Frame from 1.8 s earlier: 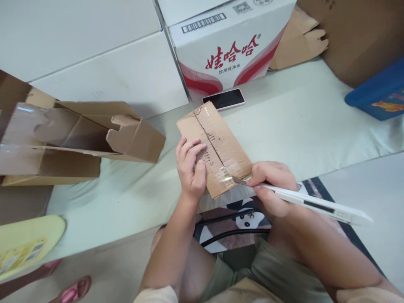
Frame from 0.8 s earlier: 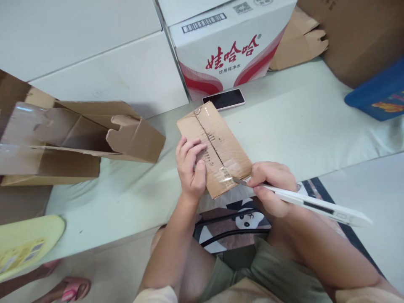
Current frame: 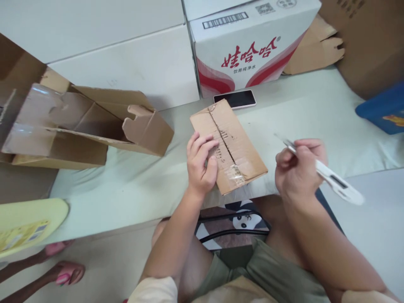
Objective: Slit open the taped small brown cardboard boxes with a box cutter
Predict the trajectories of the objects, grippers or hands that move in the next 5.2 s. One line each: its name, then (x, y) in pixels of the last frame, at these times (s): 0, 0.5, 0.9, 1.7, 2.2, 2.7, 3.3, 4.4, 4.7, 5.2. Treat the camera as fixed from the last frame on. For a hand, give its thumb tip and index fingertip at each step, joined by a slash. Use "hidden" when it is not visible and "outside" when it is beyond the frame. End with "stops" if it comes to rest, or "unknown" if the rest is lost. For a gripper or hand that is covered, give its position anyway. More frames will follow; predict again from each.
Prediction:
white box cutter: (322, 171) (301, 166) (304, 175) (291, 174) (291, 173) (290, 173) (291, 173) (288, 174) stops
small brown cardboard box: (229, 146) (230, 145) (229, 145) (227, 147) (226, 146) (227, 147) (227, 146) (221, 149) stops
left hand: (214, 156)/(219, 145) (214, 155)/(223, 143) (218, 159)/(234, 152) (227, 164)/(235, 160) (226, 163)/(236, 158) (227, 163)/(236, 157) (230, 164)/(232, 158) (198, 153)/(200, 164) (200, 155)/(200, 164) (201, 157)/(199, 163)
right hand: (292, 150)/(294, 152) (281, 148)/(282, 144) (275, 159)/(279, 154) (268, 160)/(272, 155) (267, 160)/(270, 155) (266, 159)/(271, 155) (266, 160)/(271, 155) (264, 161)/(268, 156) stops

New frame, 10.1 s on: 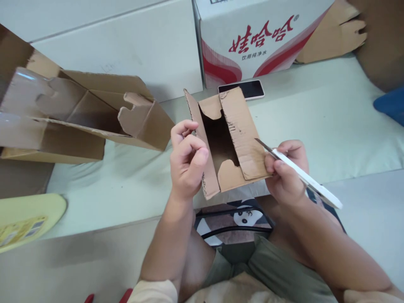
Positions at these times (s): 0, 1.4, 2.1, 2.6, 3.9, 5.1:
white box cutter: (300, 173) (306, 168) (292, 169) (292, 168) (293, 160) (303, 149)
small brown cardboard box: (226, 143) (216, 137) (219, 138) (221, 137) (222, 131) (221, 122)
left hand: (206, 149)/(200, 160) (177, 136)/(177, 150) (186, 146)/(185, 153) (184, 150)/(187, 153) (211, 175)/(211, 156) (202, 158)/(199, 144)
right hand: (273, 160)/(278, 155) (286, 145)/(284, 149) (256, 163)/(278, 151) (260, 158)/(275, 149) (263, 160)/(278, 139) (283, 132)/(281, 137)

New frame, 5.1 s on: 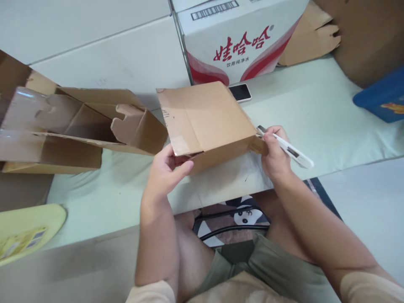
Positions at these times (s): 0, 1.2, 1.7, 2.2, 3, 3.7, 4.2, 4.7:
white box cutter: (286, 147) (315, 147) (323, 147) (283, 154) (310, 143) (323, 158) outside (327, 98)
small brown cardboard box: (208, 126) (226, 148) (223, 166) (218, 167) (207, 111) (221, 92) (391, 3) (283, 65)
left hand: (192, 161)/(189, 148) (202, 162)/(197, 152) unknown
right hand: (265, 132)/(267, 137) (286, 131)/(297, 136) (292, 139)/(291, 144) (253, 148)/(267, 141) (285, 120)/(276, 125) (287, 132)/(280, 136) outside (298, 85)/(302, 87)

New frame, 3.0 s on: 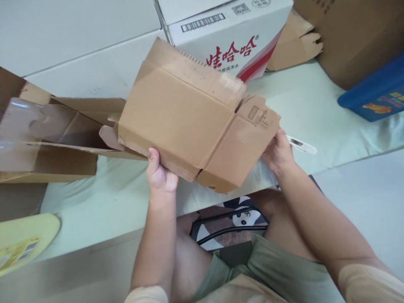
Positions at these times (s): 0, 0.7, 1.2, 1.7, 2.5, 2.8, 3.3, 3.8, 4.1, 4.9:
white box cutter: (297, 144) (308, 158) outside (312, 100) (240, 169) (222, 189) (196, 192) (207, 189) (205, 190) (271, 193)
small brown cardboard box: (196, 118) (202, 102) (353, 20) (266, 72) (266, 72) (266, 72) hidden hidden hidden hidden
small brown cardboard box: (88, 130) (88, 130) (88, 130) (88, 130) (88, 130) (107, 134) (137, 138) (145, 160) (145, 160) (218, 162)
small brown cardboard box: (37, 151) (37, 151) (37, 151) (37, 151) (37, 151) (37, 151) (37, 151) (47, 157) (66, 158) (122, 143)
left hand: (150, 147)/(161, 138) (152, 143)/(177, 149) (179, 147)/(173, 171) (172, 144)/(169, 172) (91, 170)/(100, 181) (120, 154)/(109, 145) (152, 142)/(144, 134) (36, 168)/(12, 165) (38, 178)/(33, 176) (84, 163)/(69, 164)
right hand: (272, 123)/(265, 127) (274, 135)/(269, 138) (398, 59)/(375, 58) (285, 90)/(289, 91) (228, 159)/(225, 155) (207, 173)/(200, 173) (188, 181)/(182, 182) (197, 177)/(194, 177) (191, 181)/(193, 182) (239, 200)/(256, 180)

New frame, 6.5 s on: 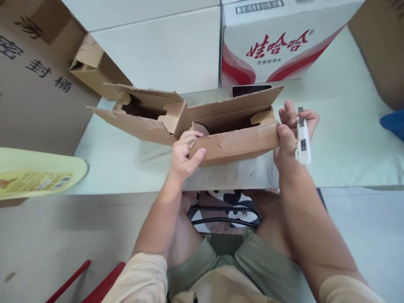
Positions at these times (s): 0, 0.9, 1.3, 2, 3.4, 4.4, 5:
white box cutter: (303, 137) (303, 148) (303, 156) (270, 165) (261, 164) (257, 164) (255, 161)
small brown cardboard box: (232, 130) (226, 137) (237, 118) (229, 138) stops
left hand: (205, 151)/(199, 156) (188, 140)/(195, 132) (180, 134)/(200, 140) (206, 143)/(206, 131) (209, 151)/(217, 137) stops

